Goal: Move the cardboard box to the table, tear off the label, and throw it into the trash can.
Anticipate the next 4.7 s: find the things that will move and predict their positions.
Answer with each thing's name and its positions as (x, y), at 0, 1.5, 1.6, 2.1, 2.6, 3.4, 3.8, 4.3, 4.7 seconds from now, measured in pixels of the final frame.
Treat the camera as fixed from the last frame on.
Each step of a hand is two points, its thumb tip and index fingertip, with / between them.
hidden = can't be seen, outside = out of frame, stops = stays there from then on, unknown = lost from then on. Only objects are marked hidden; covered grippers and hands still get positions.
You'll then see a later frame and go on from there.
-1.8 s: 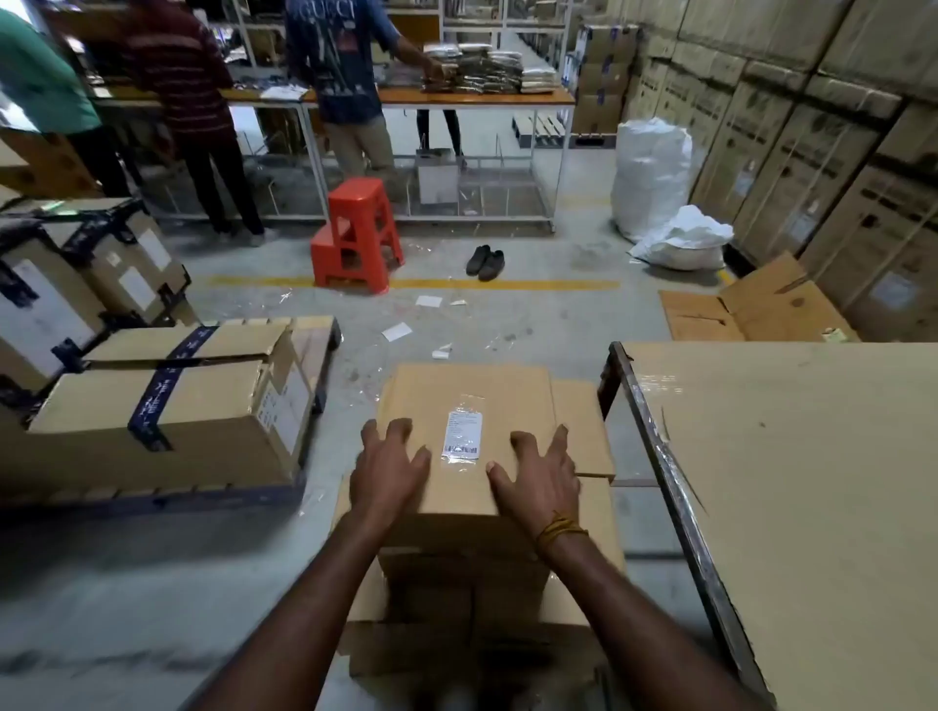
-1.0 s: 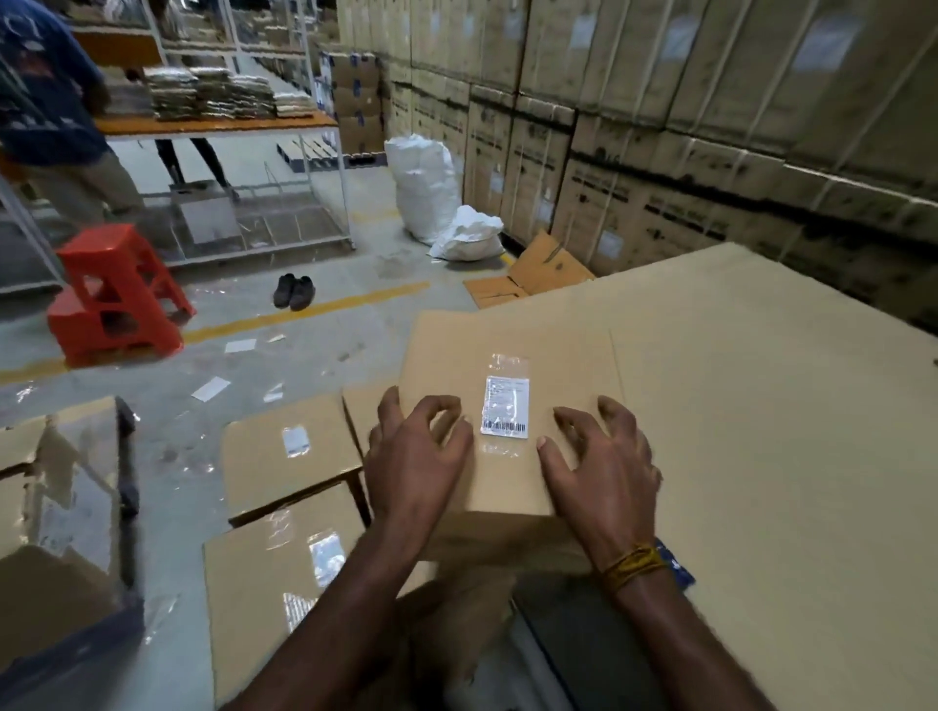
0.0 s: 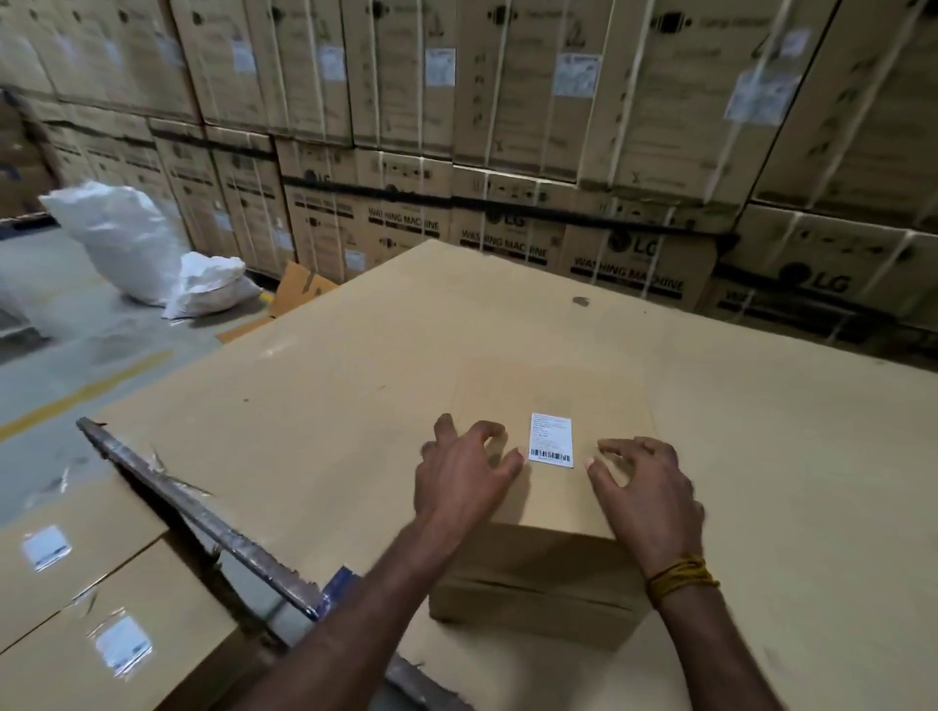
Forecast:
left hand: (521, 447)/(499, 423) (528, 391)/(531, 376) stops
right hand: (595, 461)/(600, 445) (566, 408)/(558, 398) (566, 406)/(554, 392) (568, 406)/(557, 397) (572, 404)/(552, 394) (569, 404)/(562, 391) (570, 405)/(562, 394) (569, 405)/(553, 392) (569, 404)/(553, 390)

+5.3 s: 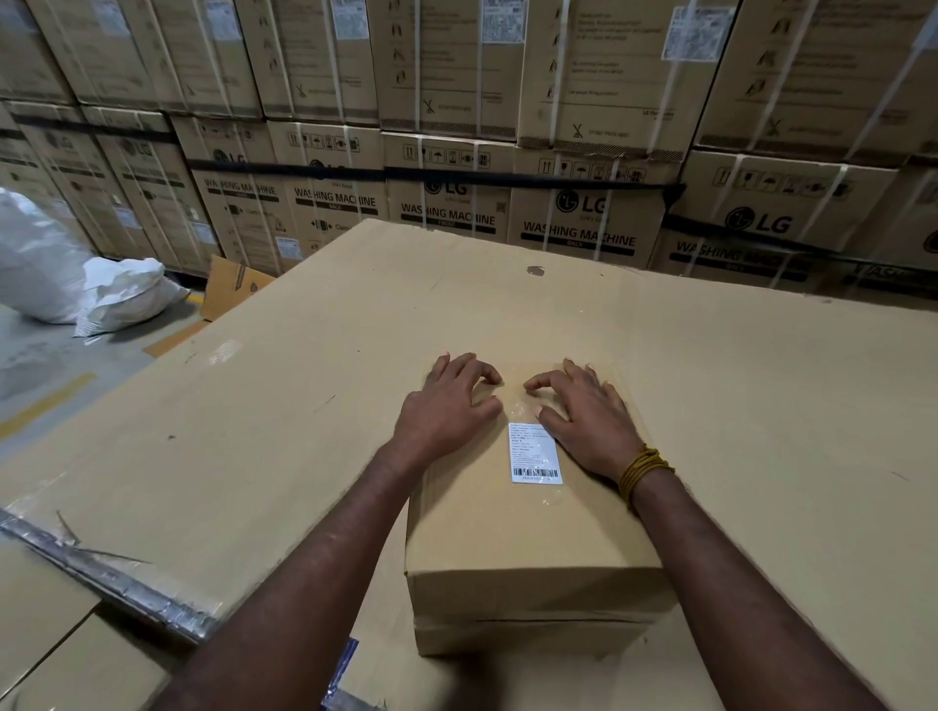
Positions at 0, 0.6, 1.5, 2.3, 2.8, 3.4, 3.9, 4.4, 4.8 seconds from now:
white barcode label with blue back and clear tape: (535, 453) (535, 453) (535, 453) (535, 453) (534, 453) (534, 454) (534, 452) (539, 445) (531, 425)
left hand: (493, 396)/(498, 378) (492, 395)/(497, 377) (492, 397)/(496, 378) (493, 396)/(498, 378) (493, 396)/(498, 378) (492, 398)/(497, 378) (493, 398)/(495, 380) (520, 390)/(516, 414) (532, 406)/(522, 425)
right hand: (541, 406)/(526, 388) (536, 408)/(534, 393) (539, 409)/(528, 395) (535, 408)/(532, 394) (539, 405)/(534, 401) (544, 401)/(542, 402) (547, 390)/(545, 392) (557, 377)/(552, 376) (571, 362)/(565, 358)

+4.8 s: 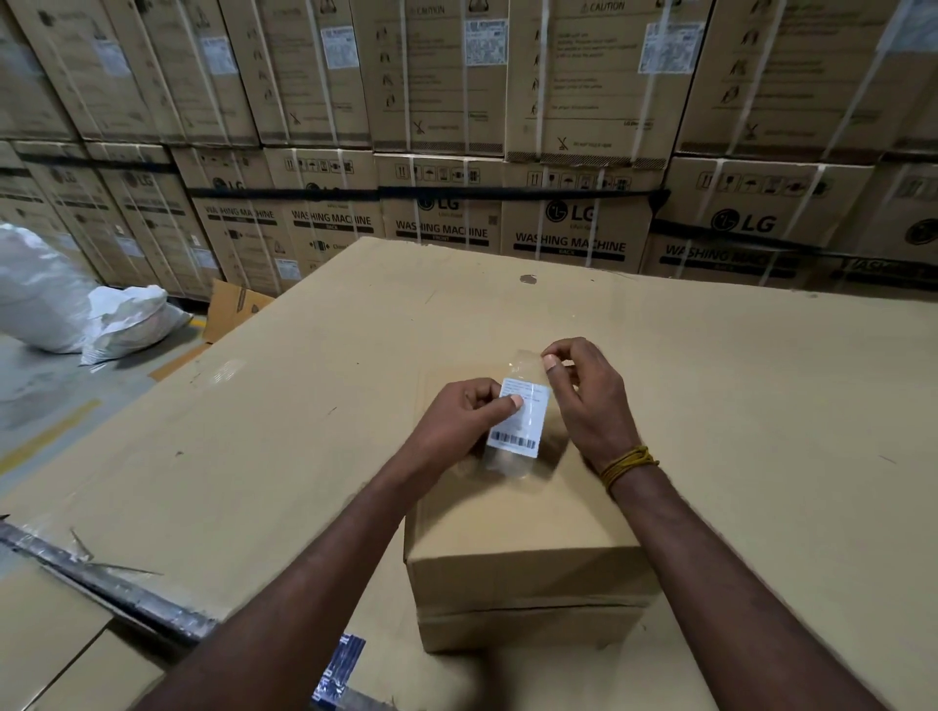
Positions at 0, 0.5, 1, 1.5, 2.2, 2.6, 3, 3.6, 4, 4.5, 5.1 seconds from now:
white barcode label with blue back and clear tape: (517, 418) (481, 356) (485, 367) stops
left hand: (518, 400)/(510, 418) (479, 344)/(482, 356) (478, 355)/(482, 362) (473, 345)/(476, 346) (475, 347)/(476, 348) (470, 349)/(472, 348) stops
right hand: (554, 358)/(548, 354) (504, 430)/(518, 386) (474, 447)/(498, 396) (476, 443)/(496, 394) (461, 515)/(475, 442) (463, 526)/(475, 451) (458, 500)/(480, 437) (472, 529)/(491, 451) (465, 487)/(498, 426) (472, 471)/(509, 416) (449, 540)/(482, 452)

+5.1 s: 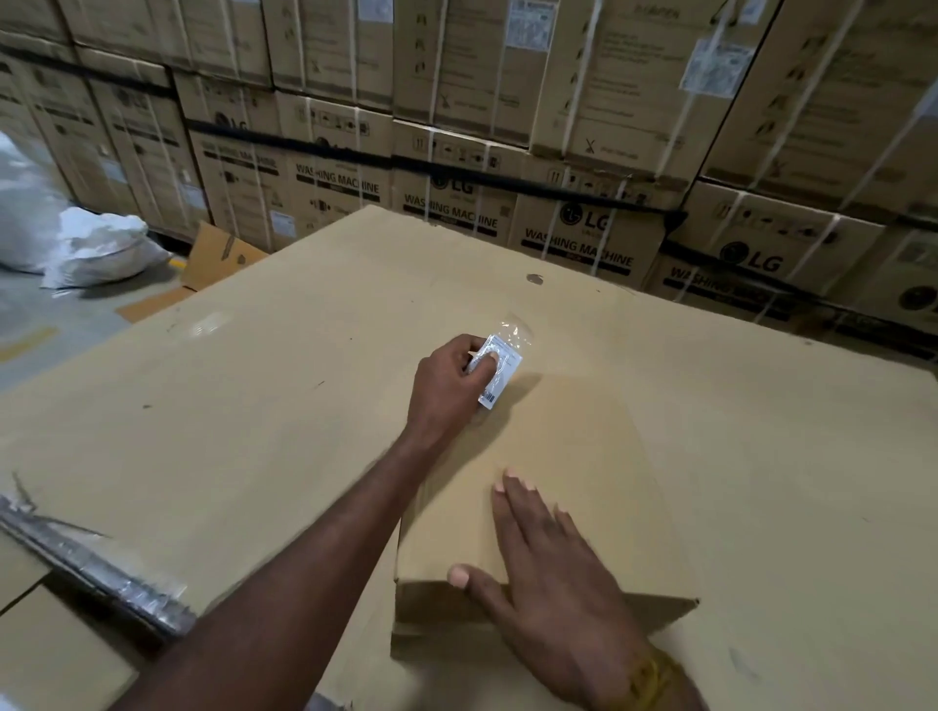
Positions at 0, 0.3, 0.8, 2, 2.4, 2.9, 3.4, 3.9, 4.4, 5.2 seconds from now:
left hand: (488, 357)/(495, 355) (490, 357)/(493, 357) (489, 357)/(493, 358) (488, 359)/(493, 357) (489, 358)/(492, 354) (490, 360)/(487, 328) (489, 359)/(499, 354) stops
right hand: (458, 568)/(493, 468) (457, 466)/(492, 416) (455, 471)/(491, 417) (473, 494)/(508, 432) (488, 462)/(516, 410) (492, 466)/(514, 414) (491, 483)/(508, 424) (477, 479)/(489, 424) (480, 479)/(495, 423) (477, 526)/(494, 452)

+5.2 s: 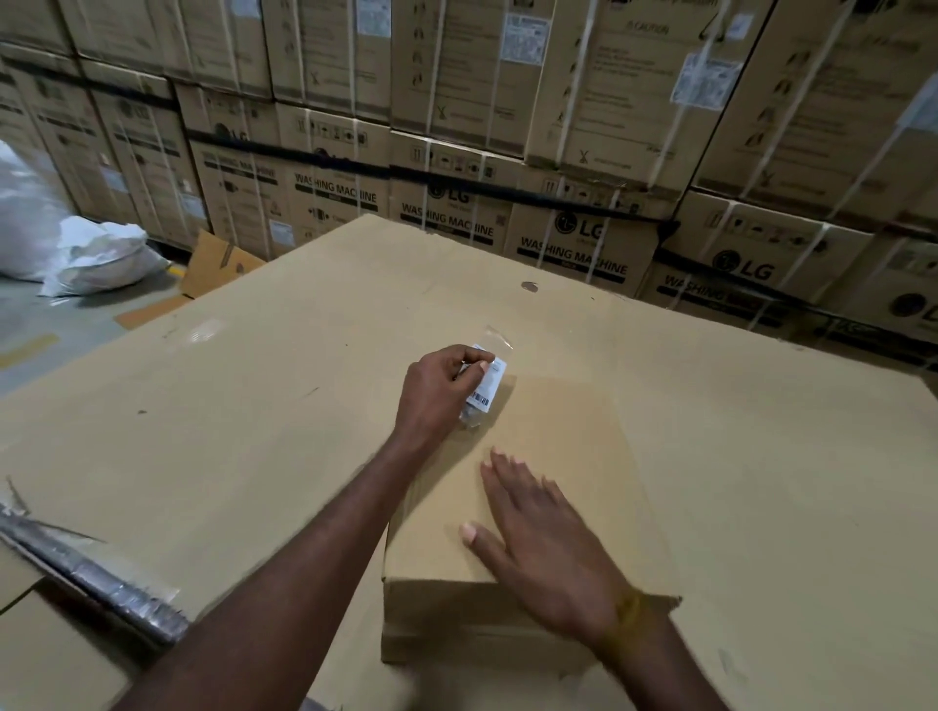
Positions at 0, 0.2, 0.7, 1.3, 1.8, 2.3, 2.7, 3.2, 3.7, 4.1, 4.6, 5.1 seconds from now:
small brown cardboard box: (517, 520) (517, 520) (517, 520) (518, 526) (598, 577) (780, 643) (921, 626) outside outside outside outside outside
white barcode label with blue back and clear tape: (487, 383) (486, 383) (485, 382) (464, 454) (554, 513) (739, 544) (888, 530) outside outside outside outside outside
left hand: (478, 364)/(489, 361) (478, 362)/(489, 358) (480, 364)/(491, 361) (470, 454)/(480, 437) (557, 519)/(579, 513) (758, 556)/(783, 554) (931, 543)/outside outside outside outside outside outside
right hand: (463, 524)/(482, 453) (464, 533)/(456, 468) (462, 507)/(455, 447) (560, 556)/(578, 475) (629, 631)/(652, 541) (843, 699)/(880, 645) outside outside outside outside outside outside

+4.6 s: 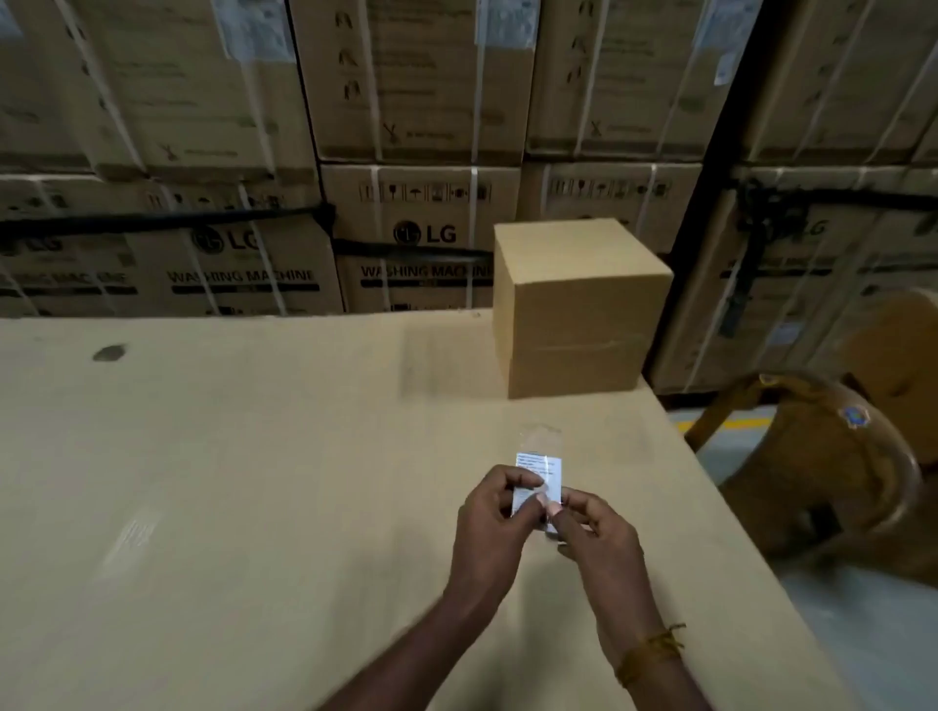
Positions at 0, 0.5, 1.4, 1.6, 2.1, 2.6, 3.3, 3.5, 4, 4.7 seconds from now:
white barcode label with blue back and clear tape: (538, 487) outside hidden outside outside hidden hidden hidden hidden hidden
left hand: (537, 503)/(538, 494) outside unknown
right hand: (548, 505)/(541, 497) outside unknown

